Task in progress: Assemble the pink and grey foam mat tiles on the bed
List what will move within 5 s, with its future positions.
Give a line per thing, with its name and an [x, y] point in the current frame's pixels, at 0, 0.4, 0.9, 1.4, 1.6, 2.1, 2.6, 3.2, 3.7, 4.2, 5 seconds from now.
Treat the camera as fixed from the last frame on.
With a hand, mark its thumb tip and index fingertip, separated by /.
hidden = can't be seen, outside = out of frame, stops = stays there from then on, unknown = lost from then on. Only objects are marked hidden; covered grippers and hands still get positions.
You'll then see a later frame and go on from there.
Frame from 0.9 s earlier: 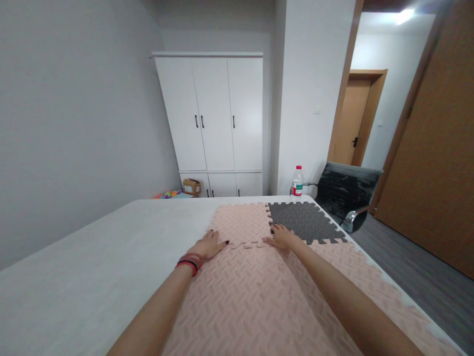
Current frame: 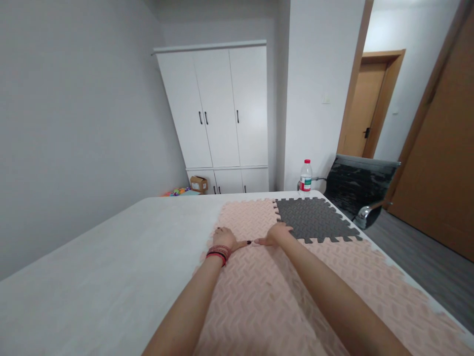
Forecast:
left hand: [249, 240]/[226, 230] [242, 242]/[229, 230] [234, 241]/[225, 226] unknown
right hand: [252, 238]/[274, 225] [253, 241]/[278, 223] [253, 240]/[277, 223] [273, 230]/[283, 222] [320, 223]/[326, 218] [341, 231]/[346, 221] [342, 229]/[347, 220] [341, 228]/[346, 219] [340, 227]/[345, 219] [339, 226]/[344, 218] [344, 229]/[348, 221]

